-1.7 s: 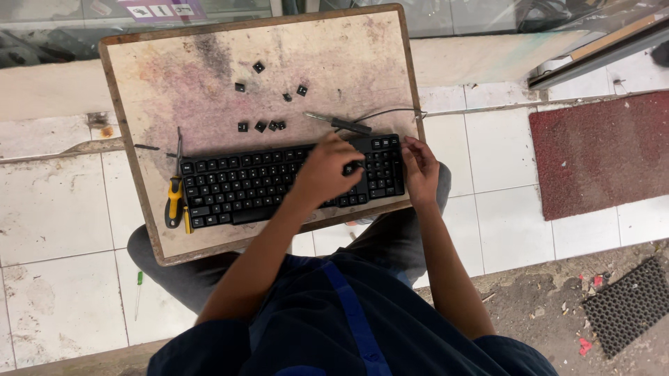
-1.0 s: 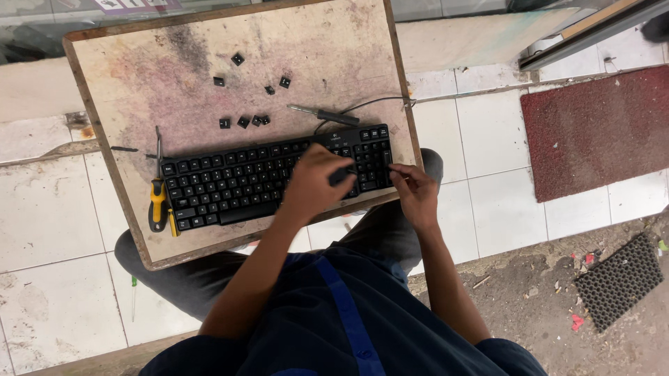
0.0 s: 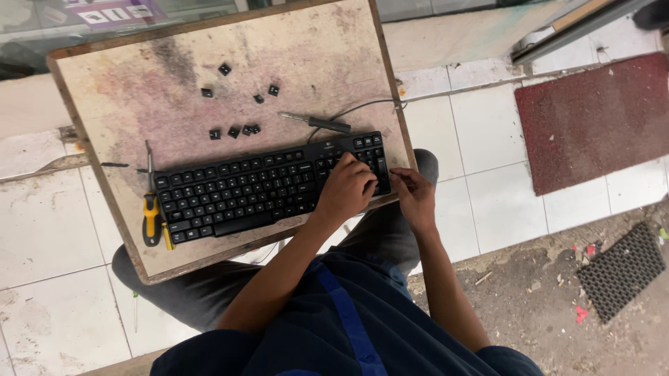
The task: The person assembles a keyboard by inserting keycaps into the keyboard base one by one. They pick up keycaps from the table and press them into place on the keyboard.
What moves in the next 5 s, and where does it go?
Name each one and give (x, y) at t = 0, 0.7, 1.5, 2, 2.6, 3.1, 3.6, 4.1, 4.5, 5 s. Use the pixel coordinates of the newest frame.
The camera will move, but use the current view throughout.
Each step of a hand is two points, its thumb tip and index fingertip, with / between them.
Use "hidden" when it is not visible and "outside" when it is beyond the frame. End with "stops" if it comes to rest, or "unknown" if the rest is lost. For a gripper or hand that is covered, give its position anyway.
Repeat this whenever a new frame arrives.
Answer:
black keycap: hidden (378, 168) (356, 156) (356, 156) (360, 156) hidden hidden hidden hidden hidden
black keycap: (258, 98) (258, 98) (258, 98) (258, 98) (258, 98) (258, 98) (307, 119) (368, 179) (360, 157) hidden
left hand: (379, 179)/(376, 179) (374, 165)/(374, 154) (350, 154)/(351, 146) (352, 152)/(351, 152) (359, 153)/(354, 156) (261, 106)/(252, 86) (314, 126)/(302, 107) (367, 185)/(365, 173) (350, 163)/(356, 154) (361, 170)/(367, 161)
right hand: (393, 174)/(391, 170) (377, 176)/(374, 164) (364, 161)/(361, 151) (363, 158)/(360, 150) (364, 168)/(361, 160) (374, 160)/(366, 148) (371, 158)/(367, 142) (370, 184)/(367, 173) (374, 157)/(366, 145) (376, 156)/(366, 146)

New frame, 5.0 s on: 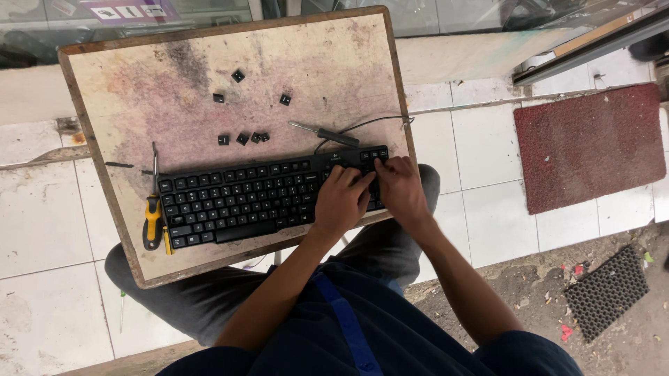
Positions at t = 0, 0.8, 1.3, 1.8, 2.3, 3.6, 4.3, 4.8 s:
black keycap: (243, 138) (243, 138) (243, 138) (243, 138) (243, 138) (358, 222) (354, 244) (389, 167)
black keycap: (218, 98) (218, 98) (213, 97) (201, 107) (223, 108) stops
left hand: (367, 184)/(373, 175) (288, 107)/(294, 96) (223, 96)/(218, 78) (223, 106)/(209, 91) (236, 155)/(238, 127) (357, 237)/(367, 185) (351, 245)/(360, 212) (339, 196)/(335, 172)
right hand: (382, 171)/(373, 160) (391, 189)/(390, 173) (397, 187)/(394, 174) (394, 185)/(391, 174) (392, 186)/(388, 175) (362, 230)/(359, 219) (352, 253)/(349, 239) (388, 172)/(384, 161)

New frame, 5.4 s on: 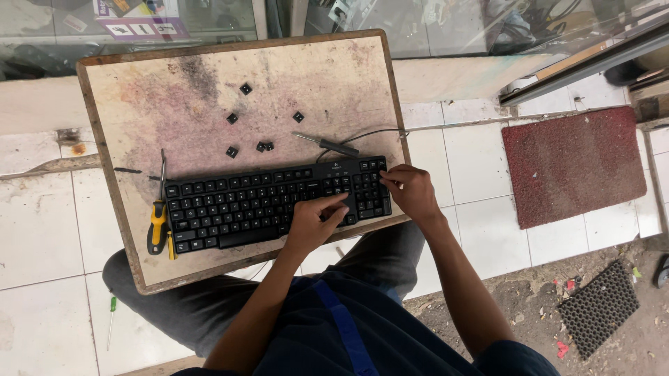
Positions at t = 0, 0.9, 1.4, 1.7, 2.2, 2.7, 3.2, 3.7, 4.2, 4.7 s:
left hand: (344, 209)/(348, 191) (344, 208)/(349, 196) (379, 178)/(376, 169) (383, 176)/(380, 174) (383, 175)/(381, 176) (382, 176)/(381, 174) (383, 177)/(380, 175) (382, 175)/(379, 174) (383, 174)/(377, 176) (383, 180)/(379, 174)
right hand: (384, 178)/(380, 173) (387, 174)/(385, 170) (389, 176)/(389, 170) (388, 176)/(389, 171) (387, 175)/(389, 173) (389, 170)/(390, 174) (388, 173)/(389, 178) (389, 170)/(386, 175) (388, 171)/(386, 174) (401, 174)/(395, 175)

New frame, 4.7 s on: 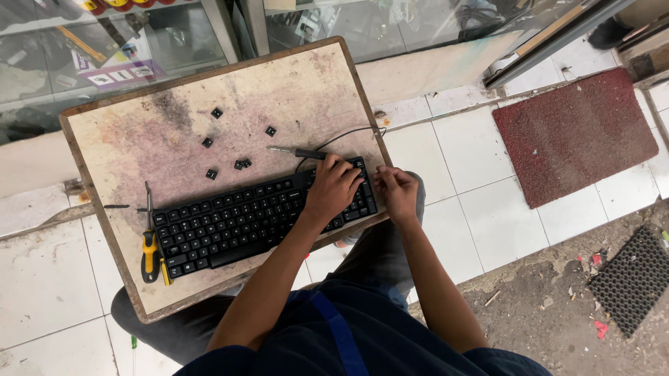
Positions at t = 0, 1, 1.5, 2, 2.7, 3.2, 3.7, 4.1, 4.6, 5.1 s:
left hand: (362, 177)/(358, 172) (363, 175)/(360, 174) (364, 176)/(360, 173) (363, 177)/(365, 178) (346, 167)/(349, 168) (349, 167)/(350, 172) (359, 171)/(359, 172) stops
right hand: (382, 169)/(377, 171) (365, 171)/(368, 172) (368, 171)/(368, 171) (364, 178)/(370, 166) (372, 179)/(364, 173) (369, 178)/(362, 177) (369, 177)/(364, 179) (371, 174)/(362, 179) (366, 177)/(361, 176) (365, 179)/(362, 178)

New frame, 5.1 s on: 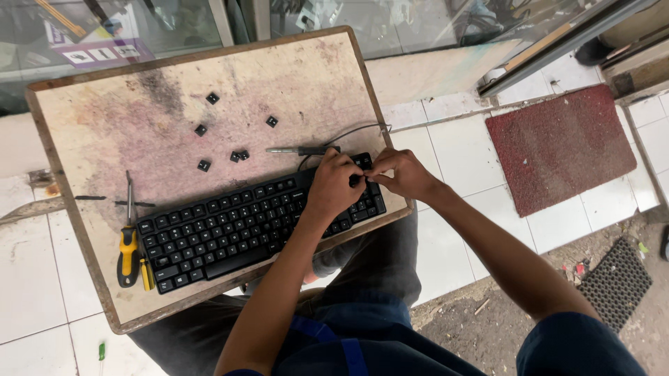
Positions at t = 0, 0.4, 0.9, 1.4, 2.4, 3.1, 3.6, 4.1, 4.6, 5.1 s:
left hand: (364, 173)/(360, 174) (368, 174)/(365, 169) (366, 175)/(364, 170) (367, 174)/(365, 170) (368, 176)/(365, 168) (371, 174)/(364, 171) (368, 178)/(364, 160) (371, 179)/(369, 165) (369, 175)/(367, 170) (371, 175)/(367, 170)
right hand: (370, 179)/(368, 178) (372, 177)/(368, 170) (371, 175)/(370, 168) (371, 170)/(369, 164) (370, 175)/(368, 167) (370, 175)/(368, 168) (367, 180)/(366, 168) (373, 174)/(373, 170) (373, 170)/(372, 171) (375, 172)/(376, 175)

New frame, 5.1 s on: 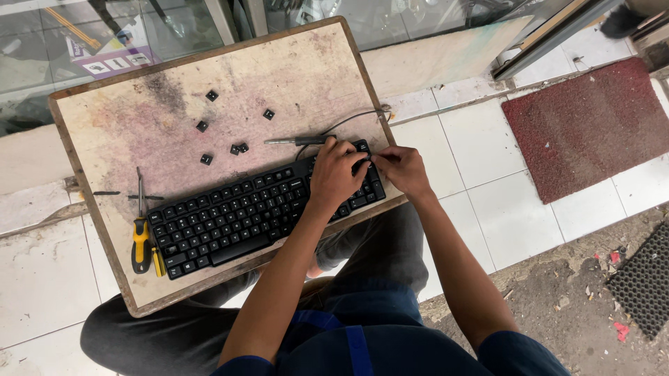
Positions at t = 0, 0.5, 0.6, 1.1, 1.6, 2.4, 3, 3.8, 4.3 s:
black keycap: (202, 125) (202, 125) (202, 125) (202, 125) (202, 125) (202, 125) (202, 125) (217, 131) (207, 144)
left hand: (368, 159)/(365, 155) (368, 157)/(361, 168) (372, 155)/(364, 166) (223, 160)/(218, 144) (208, 130)/(198, 115) (240, 164)/(247, 145) (177, 142)/(178, 124) (214, 133)/(215, 127) (222, 150)/(225, 133)
right hand: (374, 157)/(375, 160) (373, 155)/(378, 158) (374, 157)/(380, 157) (384, 154)/(382, 162) (384, 155)/(384, 163) (387, 155)/(385, 167) stops

